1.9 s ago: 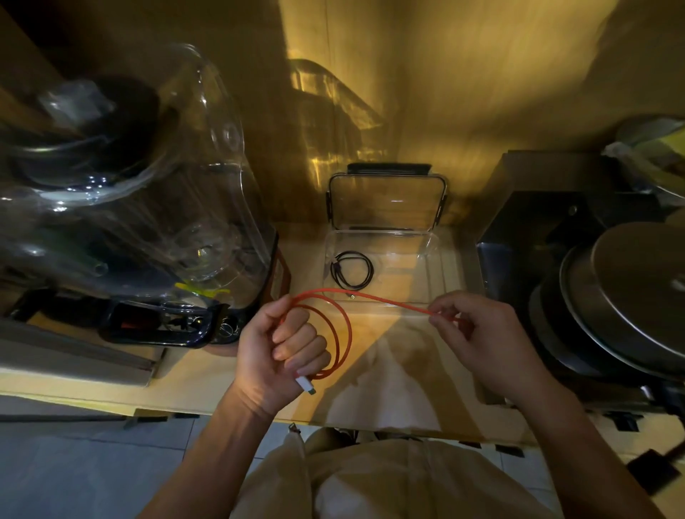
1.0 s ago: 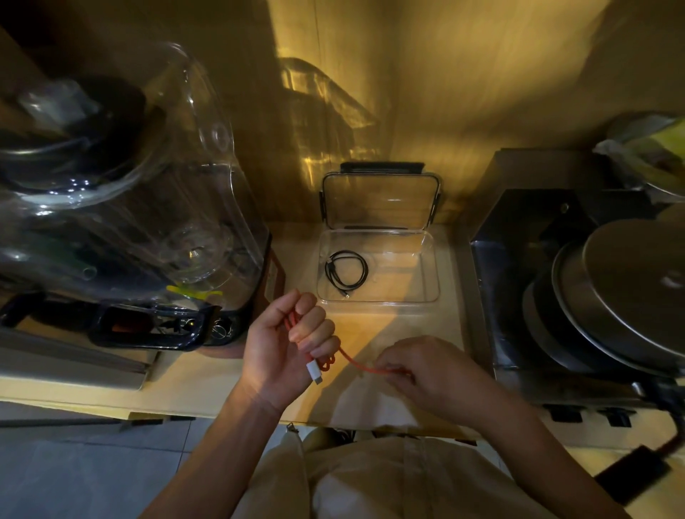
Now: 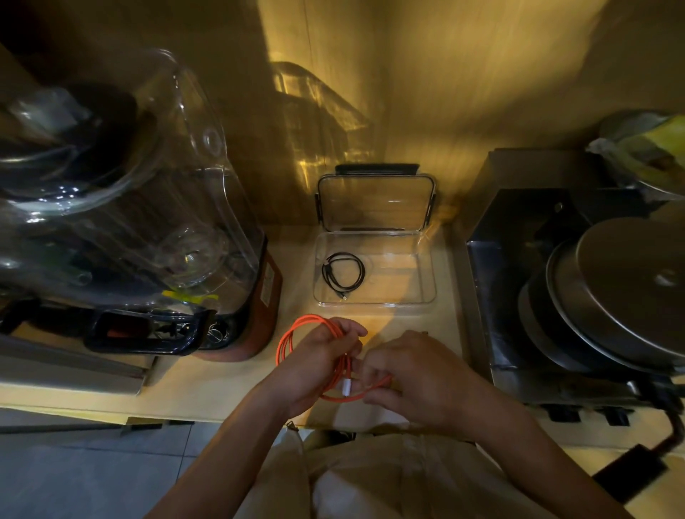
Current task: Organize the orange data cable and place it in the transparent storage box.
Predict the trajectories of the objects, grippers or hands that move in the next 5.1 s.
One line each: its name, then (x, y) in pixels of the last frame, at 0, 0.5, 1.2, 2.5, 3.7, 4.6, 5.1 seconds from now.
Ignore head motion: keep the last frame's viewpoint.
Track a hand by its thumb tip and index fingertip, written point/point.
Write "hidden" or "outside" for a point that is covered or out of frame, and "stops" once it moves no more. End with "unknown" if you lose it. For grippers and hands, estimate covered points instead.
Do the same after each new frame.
orange data cable: (321, 355) (352, 378) (358, 380) (372, 330) (386, 276) (386, 287) (388, 287)
left hand: (357, 336)/(367, 337) (374, 328)/(377, 386) (356, 323)/(345, 371) (341, 306)/(363, 313) (364, 286)/(367, 277) (377, 289)/(369, 290) (368, 284)/(368, 286)
right hand: (357, 399)/(363, 384) (365, 374)/(375, 364) (378, 339)/(361, 337) (402, 310)/(386, 303) (394, 267)/(390, 261) (398, 272)/(391, 267) (399, 277)/(393, 265)

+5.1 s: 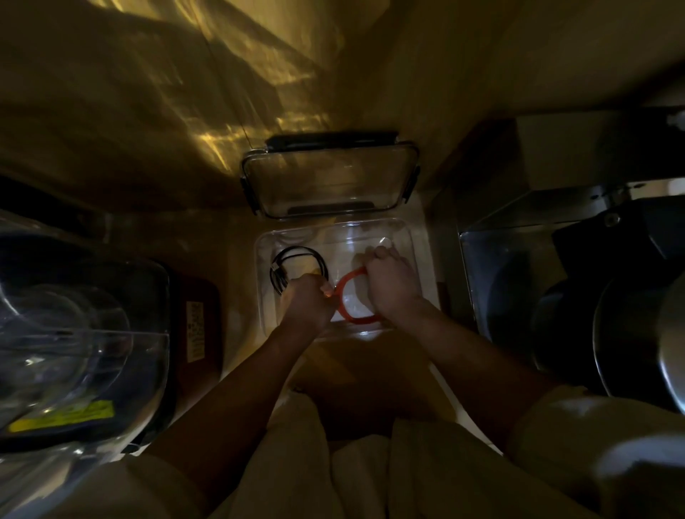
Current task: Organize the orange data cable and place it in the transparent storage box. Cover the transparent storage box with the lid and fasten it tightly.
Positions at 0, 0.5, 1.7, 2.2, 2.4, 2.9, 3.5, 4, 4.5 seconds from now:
transparent lid with black latches: (331, 179) (331, 179) (331, 179) (333, 179) (333, 178) (335, 177) (338, 204) (351, 242) (362, 271)
left hand: (334, 294)/(335, 296) (321, 291)/(331, 295) (316, 246)/(299, 224) (271, 204)/(236, 184) (275, 201)/(241, 181) (260, 193)/(240, 173) (197, 211)/(222, 210) (225, 259)/(218, 238) (250, 300)/(246, 264)
right hand: (374, 278)/(364, 258) (368, 277)/(358, 253) (355, 233)/(368, 210) (387, 199)/(412, 176) (392, 196)/(407, 171) (405, 185)/(413, 151) (467, 204)/(454, 185) (473, 242)/(475, 220) (468, 257)/(451, 243)

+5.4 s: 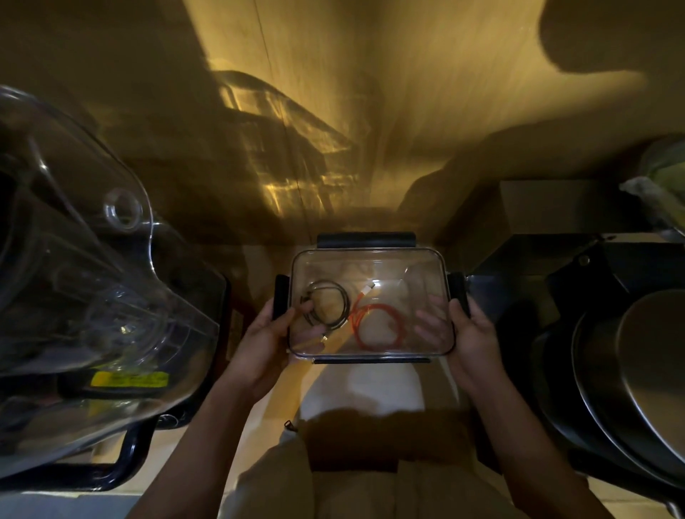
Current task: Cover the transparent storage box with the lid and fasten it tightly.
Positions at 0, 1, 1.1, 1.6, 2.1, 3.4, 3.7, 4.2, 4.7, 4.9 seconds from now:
transparent lid with black latches: (370, 302) (359, 306) stops
left hand: (293, 311)/(299, 290) (288, 307)/(295, 295) (287, 308)/(293, 304) (293, 312)/(294, 295) (293, 309)/(296, 305) (291, 309)/(300, 311) (291, 310)/(299, 312) (291, 309)/(299, 310) (299, 312)/(294, 288) (340, 341)/(329, 300)
right hand: (451, 302)/(446, 287) (431, 306)/(428, 290) (431, 306)/(426, 292) (430, 310)/(425, 296) (428, 309)/(422, 294) (431, 310)/(426, 291) (428, 308)/(421, 294) (426, 305)/(413, 303) (415, 315)/(429, 281) (382, 327)/(400, 282)

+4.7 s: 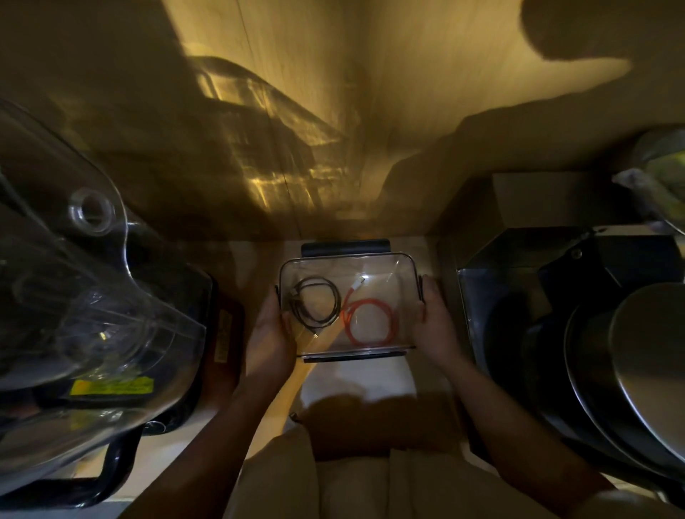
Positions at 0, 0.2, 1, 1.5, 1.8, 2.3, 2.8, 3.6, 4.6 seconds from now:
left hand: (289, 310)/(284, 285) (332, 339)/(320, 297) (342, 357)/(319, 300) (324, 346)/(318, 297) (310, 353)/(317, 299) (319, 365)/(315, 299) (318, 349)/(317, 297) (352, 286)/(324, 248) (343, 284)/(330, 257)
right hand: (407, 310)/(421, 276) (374, 324)/(392, 278) (365, 361)/(393, 289) (376, 355)/(396, 288) (379, 355)/(396, 288) (382, 362)/(395, 289) (374, 354)/(398, 288) (355, 275)/(366, 241) (370, 282)/(377, 247)

